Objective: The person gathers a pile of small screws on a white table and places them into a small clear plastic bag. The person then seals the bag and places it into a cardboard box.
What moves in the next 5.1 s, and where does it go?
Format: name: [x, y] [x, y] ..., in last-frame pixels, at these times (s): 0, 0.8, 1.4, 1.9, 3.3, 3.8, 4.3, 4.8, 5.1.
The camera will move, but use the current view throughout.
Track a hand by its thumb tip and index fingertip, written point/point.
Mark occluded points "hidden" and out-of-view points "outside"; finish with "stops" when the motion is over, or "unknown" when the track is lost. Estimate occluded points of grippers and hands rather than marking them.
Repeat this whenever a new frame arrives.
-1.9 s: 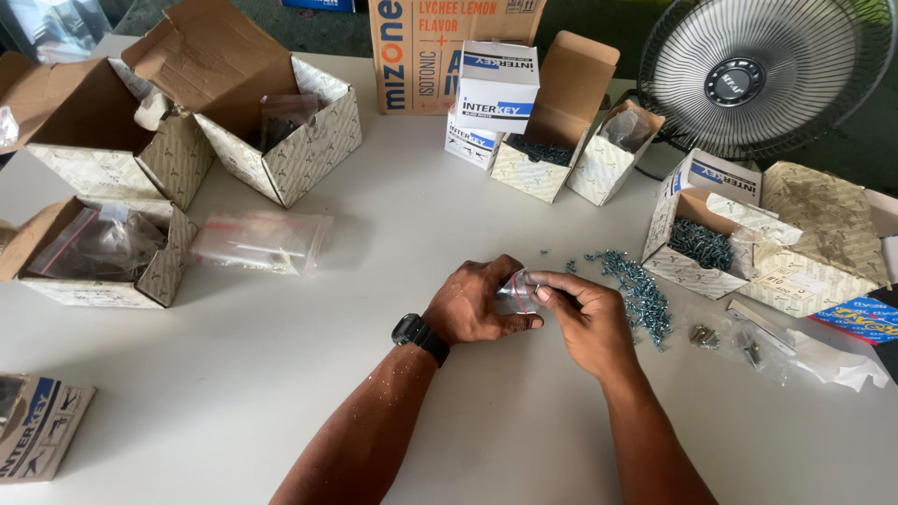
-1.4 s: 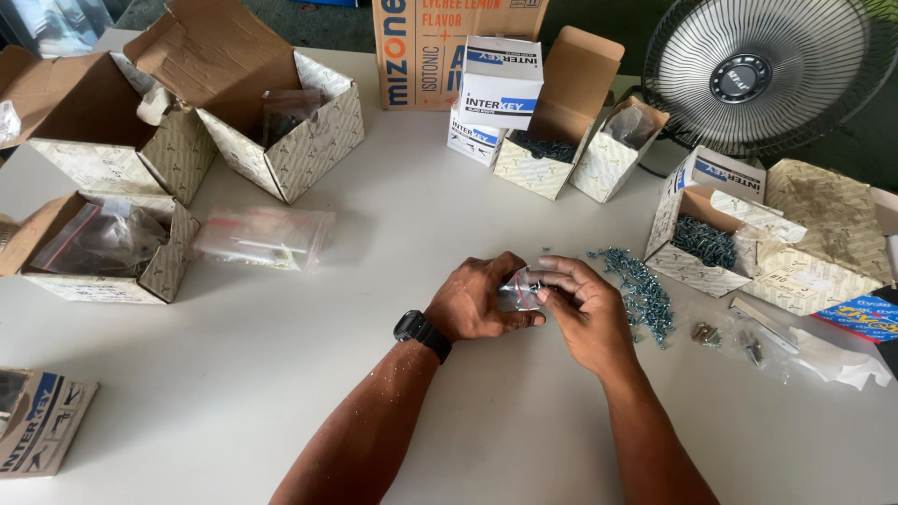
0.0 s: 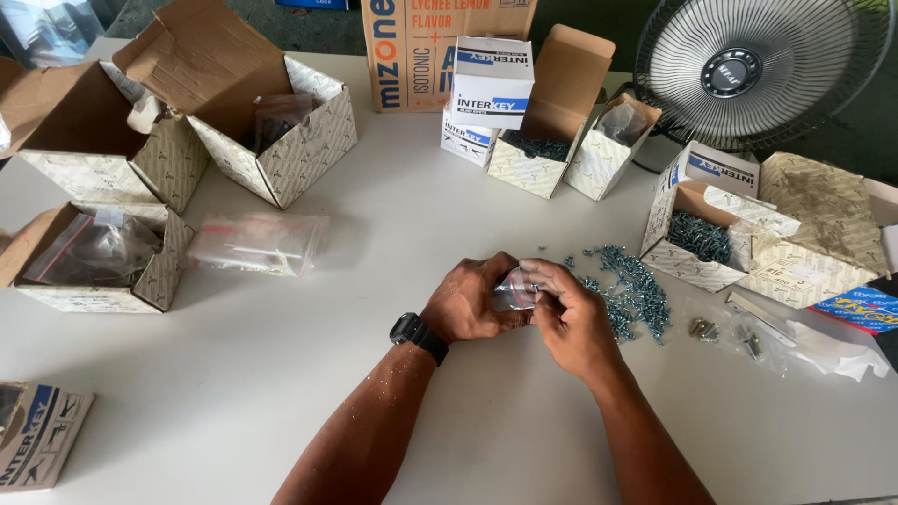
right hand: [541, 297]/[523, 262] [588, 266]/[596, 247] [579, 298]/[570, 288] [582, 291]/[576, 284] [537, 280]/[545, 265] [532, 279]/[535, 268] stops

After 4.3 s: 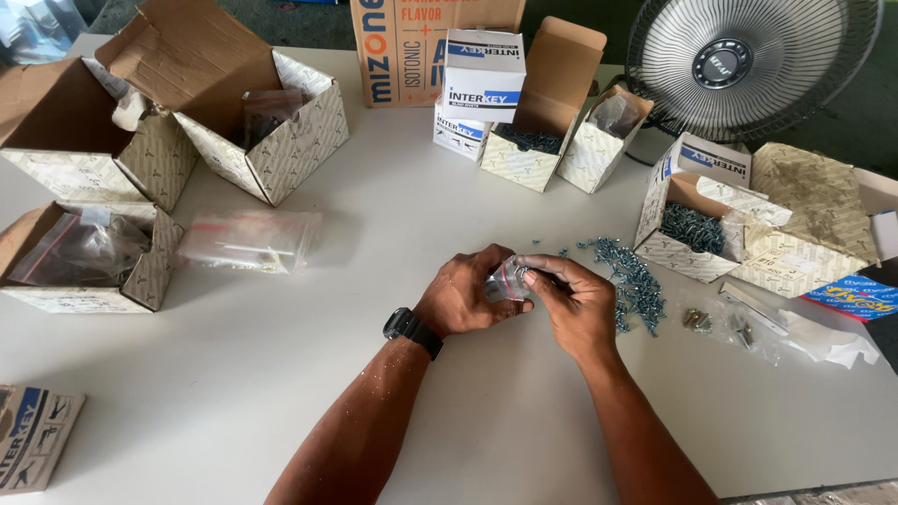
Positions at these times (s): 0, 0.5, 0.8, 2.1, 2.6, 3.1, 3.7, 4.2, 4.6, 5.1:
pile of small bluish screws: [633, 281] [633, 281] [633, 281] [633, 281] [633, 281] [633, 281] [633, 281] [602, 290] [629, 277] [629, 277]
right hand: [525, 271]/[525, 257] [527, 270]/[527, 259] [525, 272]/[525, 262] [544, 286]/[542, 263] [554, 292]/[552, 299] [558, 286]/[555, 278] [524, 274]/[526, 265] [600, 314]/[597, 281] [592, 303]/[585, 288] [591, 276]/[593, 265]

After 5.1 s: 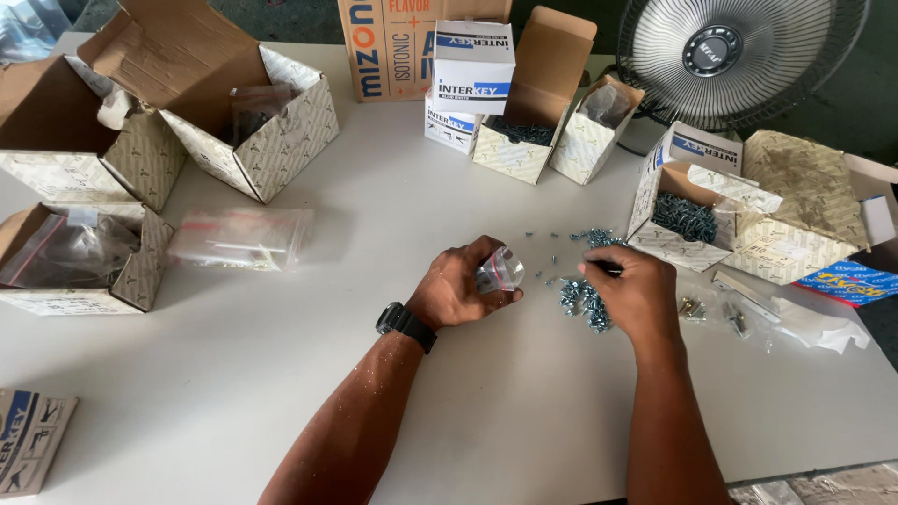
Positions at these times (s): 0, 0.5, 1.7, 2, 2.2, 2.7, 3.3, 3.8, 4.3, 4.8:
right hand: [585, 268]/[586, 257] [522, 265]/[524, 253] [586, 295]/[586, 270] [566, 293]/[563, 279] [573, 285]/[567, 275] [540, 258]/[543, 243] [524, 262]/[529, 249] [528, 260]/[525, 249] [517, 264]/[517, 251] [519, 266]/[519, 250]

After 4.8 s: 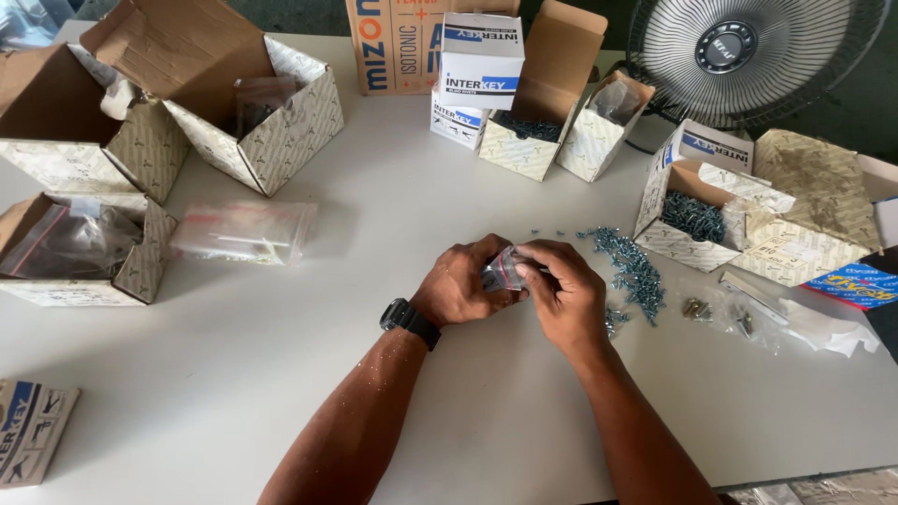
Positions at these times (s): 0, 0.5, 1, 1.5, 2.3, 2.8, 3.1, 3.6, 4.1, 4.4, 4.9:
small clear zip bag: [504, 271] [497, 259] [476, 241] [487, 249] [496, 257] [496, 247] [469, 263] [507, 257] [513, 264] stops
pile of small bluish screws: [634, 271] [634, 271] [634, 271] [628, 282] [594, 293] [625, 283] [634, 284] [641, 284] [625, 281] stops
pinch of small screws: hidden hidden hidden hidden hidden hidden hidden hidden hidden [603, 261] [589, 249]
left hand: [517, 295]/[511, 258] [523, 282]/[512, 250] [503, 263]/[490, 238] [511, 273]/[498, 248] [518, 282]/[506, 252] [524, 269]/[511, 244] [474, 234]/[474, 211] [527, 283]/[517, 243] [527, 287]/[520, 247] stops
right hand: [524, 263]/[524, 248] [562, 245]/[566, 230] [495, 266]/[498, 241] [554, 258]/[559, 235] [593, 260]/[593, 238] [565, 282]/[574, 254] [576, 287]/[573, 265] [583, 282]/[576, 269] [591, 267]/[587, 261] [602, 262]/[603, 246] [601, 254]/[595, 236]

